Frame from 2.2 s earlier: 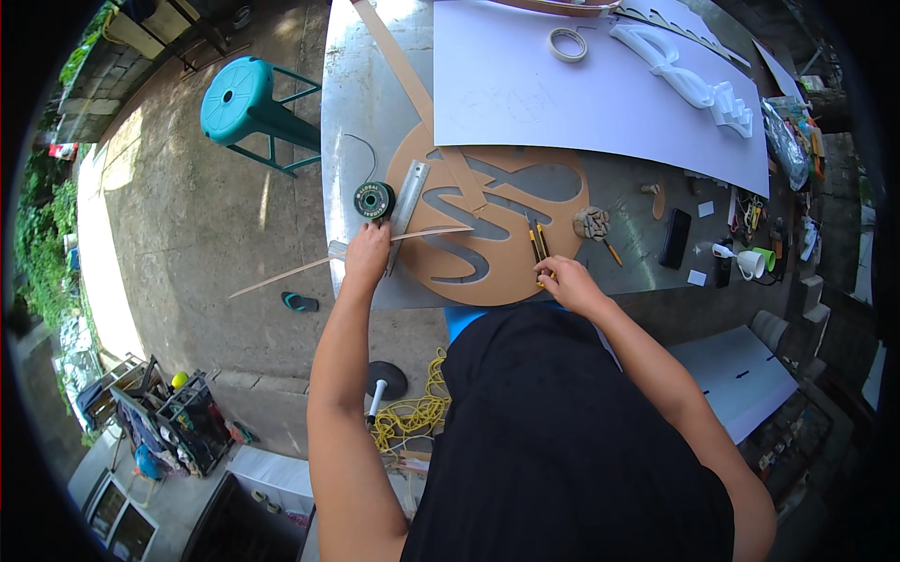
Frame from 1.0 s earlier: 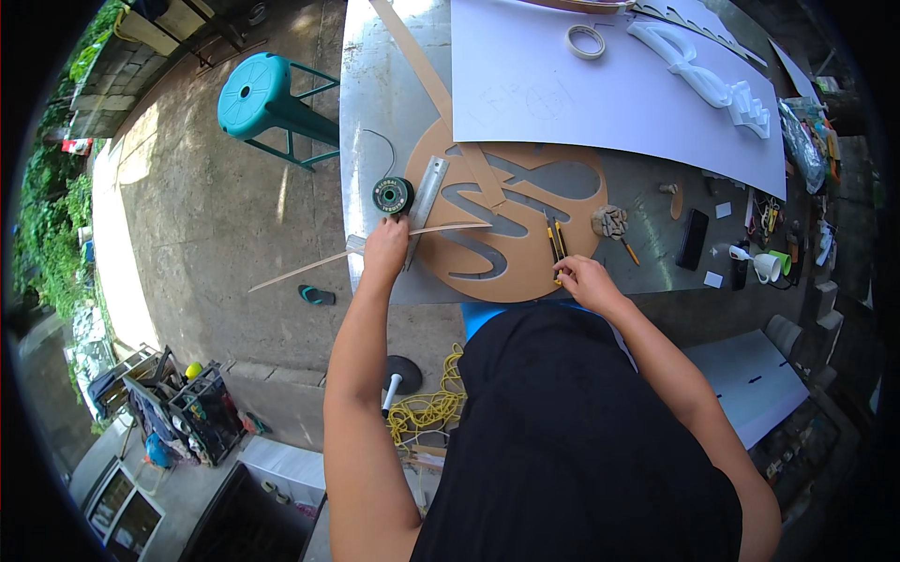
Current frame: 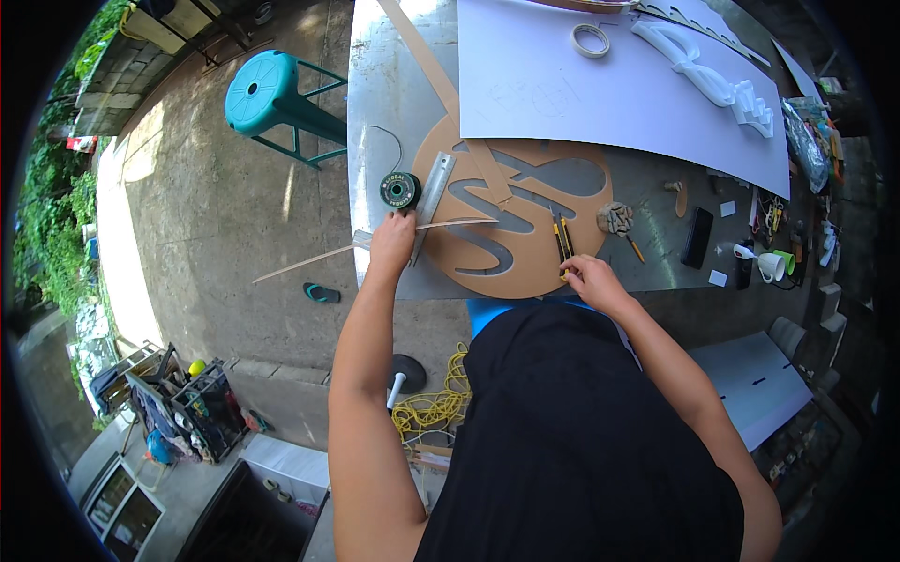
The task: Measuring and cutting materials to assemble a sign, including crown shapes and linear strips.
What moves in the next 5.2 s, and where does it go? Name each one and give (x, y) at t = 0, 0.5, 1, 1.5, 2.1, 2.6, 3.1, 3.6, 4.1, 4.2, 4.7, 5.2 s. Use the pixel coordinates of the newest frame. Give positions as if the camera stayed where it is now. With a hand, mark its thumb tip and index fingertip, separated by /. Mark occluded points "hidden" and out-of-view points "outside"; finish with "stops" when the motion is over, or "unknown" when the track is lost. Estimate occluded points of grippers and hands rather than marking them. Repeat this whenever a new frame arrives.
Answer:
long white plastic strip with brown paper backing: (382, 237) (381, 238) (380, 237) (443, 273) (546, 319) (625, 297) (667, 308) (681, 318) (662, 337) (664, 339) (681, 361) (716, 398)
left hand: (411, 230)/(408, 222) (409, 230)/(410, 226) (411, 228)/(409, 221) (456, 265)/(459, 246) (591, 309)/(580, 276) (623, 310)/(638, 255) (660, 322)/(677, 267) (670, 332)/(693, 280) (647, 348)/(687, 304) (643, 354)/(687, 306) (660, 373)/(700, 340) (707, 402)/(730, 383)
right hand: (567, 276)/(565, 268) (565, 275)/(563, 267) (564, 277)/(561, 270) (571, 241)/(566, 233) (639, 246)/(633, 240) (653, 277)/(661, 269) (687, 291)/(696, 285) (699, 304)/(709, 297) (682, 330)/(696, 324) (684, 334)/(697, 329) (691, 369)/(706, 362) (720, 402)/(734, 399)

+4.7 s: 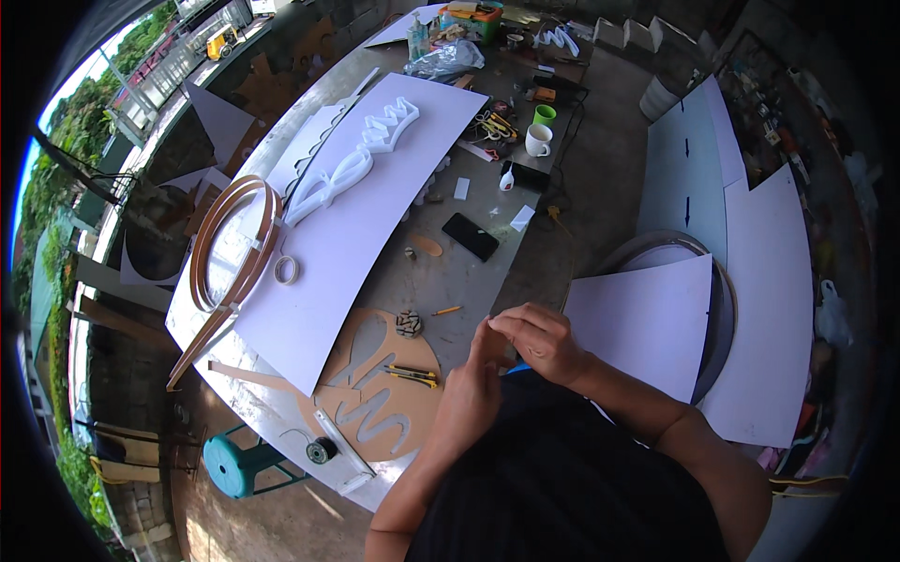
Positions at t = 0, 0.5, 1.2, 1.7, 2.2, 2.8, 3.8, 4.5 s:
long white plastic strip with brown paper backing: (488, 347) (592, 282) (656, 211) (648, 150) (648, 114) (678, 106) (654, 52) (645, 42)
left hand: (492, 369)/(482, 317) (590, 295)/(589, 255) (655, 217)/(657, 197) (649, 151)/(649, 142) (650, 115)/(649, 110) (679, 108)/(678, 105) (655, 53)/(653, 53) (646, 42)/(641, 40)
right hand: (509, 332)/(497, 321) (606, 271)/(605, 255) (667, 209)/(669, 195) (659, 152)/(659, 140) (658, 119)/(656, 104) (686, 107)/(686, 102) (658, 50)/(658, 48) (644, 39)/(646, 36)

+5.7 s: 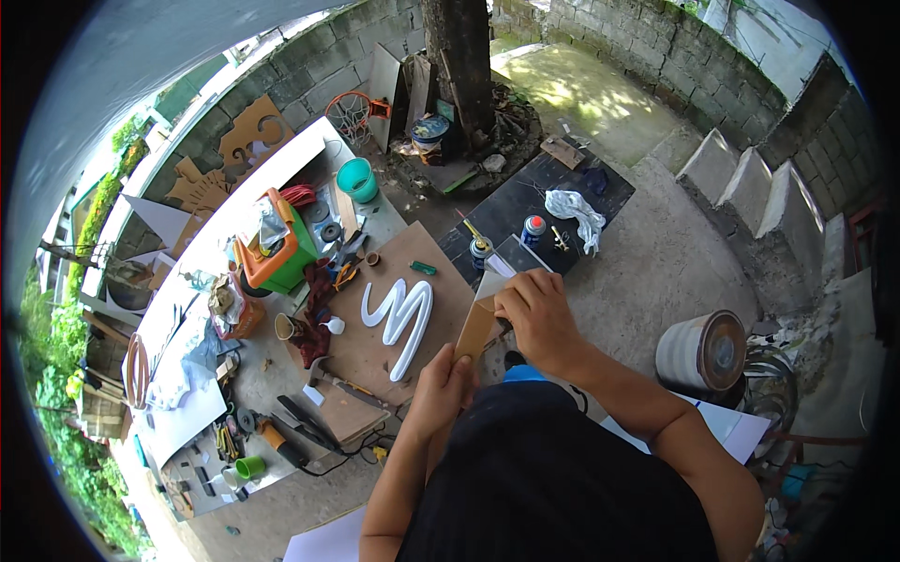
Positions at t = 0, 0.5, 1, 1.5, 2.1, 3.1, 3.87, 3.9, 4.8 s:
long white plastic strip with brown paper backing: (464, 354) (459, 330) (494, 330) (411, 312) (376, 354) (373, 326) (301, 448) (299, 457) (364, 505)
piece of brown backing paper: hidden (491, 321) (530, 243) (449, 323) (488, 332) (427, 355) (617, 281) (631, 270) (569, 375)
left hand: (467, 358)/(470, 368) (461, 311)/(468, 306) (495, 364)/(504, 356) (412, 331)/(432, 332) (375, 360)/(375, 325) (386, 352)/(409, 326) (275, 458)/(274, 438) (270, 469)/(269, 448) (368, 509)/(372, 493)
right hand: (503, 309)/(504, 306) (517, 355)/(519, 349) (553, 197)/(552, 202) (497, 355)/(495, 351) (564, 302)/(560, 297) (445, 362)/(425, 352) (628, 255)/(620, 256) (642, 233)/(634, 232) (571, 359)/(578, 365)

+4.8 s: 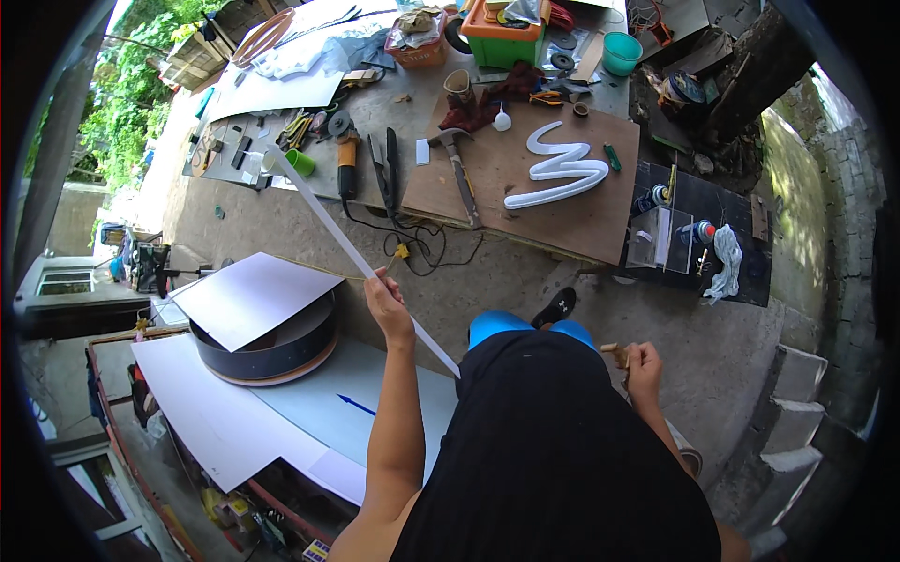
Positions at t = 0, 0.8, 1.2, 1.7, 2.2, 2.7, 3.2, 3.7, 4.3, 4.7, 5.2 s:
long white plastic strip with brown paper backing: (368, 273) (313, 373) (308, 398) (328, 415) (342, 336) (326, 332) (427, 366) (486, 350) (477, 335) (467, 334) (413, 299)
left hand: (369, 279)/(386, 270) (314, 381)/(329, 368) (321, 412)/(332, 402) (335, 421)/(343, 418) (359, 366)/(351, 359) (309, 293)/(302, 256) (466, 288)/(482, 228) (545, 265)/(560, 220) (531, 254)/(549, 222) (502, 241)/(529, 233) (383, 179)/(429, 168)
right hand: (632, 344)/(629, 355) (494, 315)/(496, 316) (381, 301)/(392, 311) (365, 256)/(381, 255) (330, 325)/(330, 325) (337, 297)/(334, 286) (485, 278)/(470, 262) (560, 267)/(567, 252) (547, 245)/(553, 230) (524, 253)/(525, 231) (471, 277)/(464, 266)

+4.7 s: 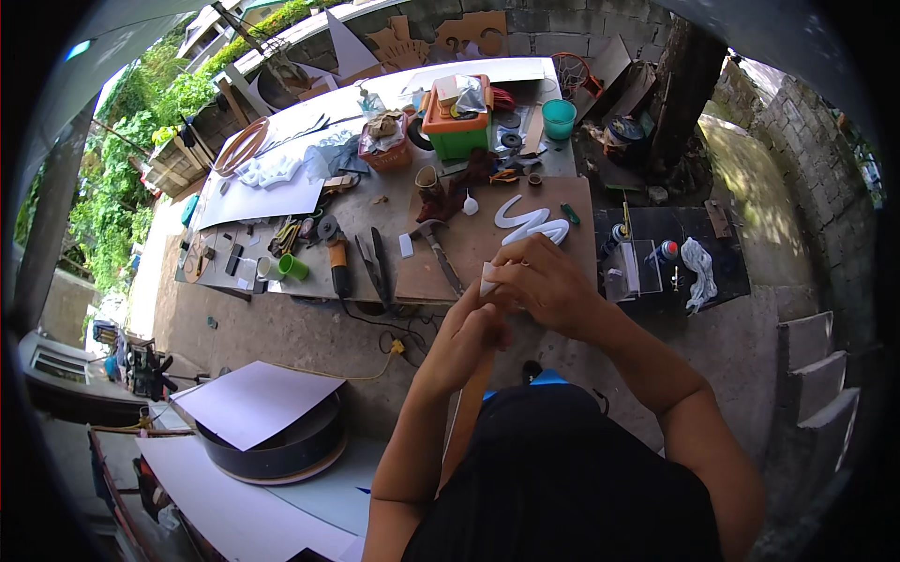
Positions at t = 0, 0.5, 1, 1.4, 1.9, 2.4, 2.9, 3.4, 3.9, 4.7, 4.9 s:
long white plastic strip with brown paper backing: (474, 377) (423, 356) (350, 368) (349, 360) (318, 401) (267, 377) (256, 383) (261, 381) (255, 376) (245, 377) (248, 378)
piece of brown backing paper: hidden (435, 314) (427, 386) (412, 357) (504, 382) hidden hidden hidden hidden hidden hidden
left hand: (486, 295)/(507, 285) (385, 259)/(419, 248) (224, 307)/(235, 286) (264, 312)/(279, 295) (245, 370)/(258, 354) (224, 357)/(242, 350) (218, 372)/(221, 350) (256, 385)/(252, 357) (265, 384)/(251, 357) (234, 374)/(236, 351) (236, 369)/(237, 350)
right hand: (506, 300)/(503, 280) (468, 328)/(461, 318) (502, 391)/(500, 388) (467, 323)/(464, 316) (480, 331)/(478, 333) (320, 427)/(330, 423) (303, 425)/(312, 425) (271, 378)/(274, 364) (232, 349)/(239, 343) (248, 374)/(252, 369) (244, 377)/(237, 367)

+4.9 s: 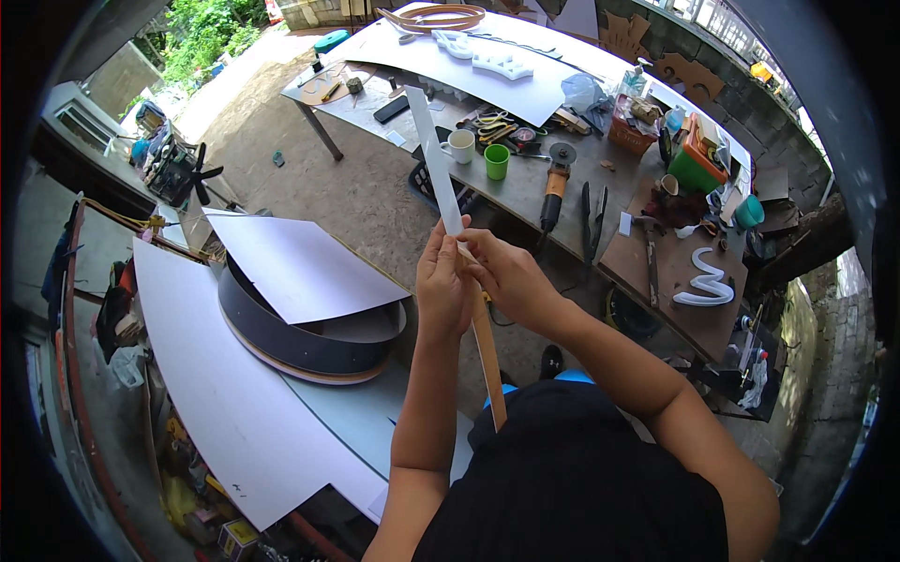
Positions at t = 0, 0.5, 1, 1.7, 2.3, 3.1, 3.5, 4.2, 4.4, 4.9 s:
long white plastic strip with brown paper backing: (463, 260) (413, 311) (366, 332) (407, 335) (399, 340) (365, 372) (363, 346) (403, 280) (408, 273) (421, 258)
piece of brown backing paper: hidden (460, 342) (627, 341) hidden hidden hidden hidden hidden hidden hidden
left hand: (446, 237)/(454, 214) (365, 276)/(369, 257) (317, 310)/(319, 297) (386, 323)/(394, 313) (386, 334)/(391, 320) (357, 374)/(362, 364) (365, 350)/(371, 352) (414, 298)/(424, 293) (425, 295)/(437, 287) (428, 300)/(439, 275)
right hand: (469, 257)/(466, 238) (516, 364)/(501, 357) (628, 326)/(635, 326) (571, 392)/(555, 394) (581, 345)/(574, 347) (511, 286)/(513, 288) (477, 315)/(475, 325) (473, 348)/(479, 351) (479, 349)/(484, 351) (481, 356)/(484, 363)

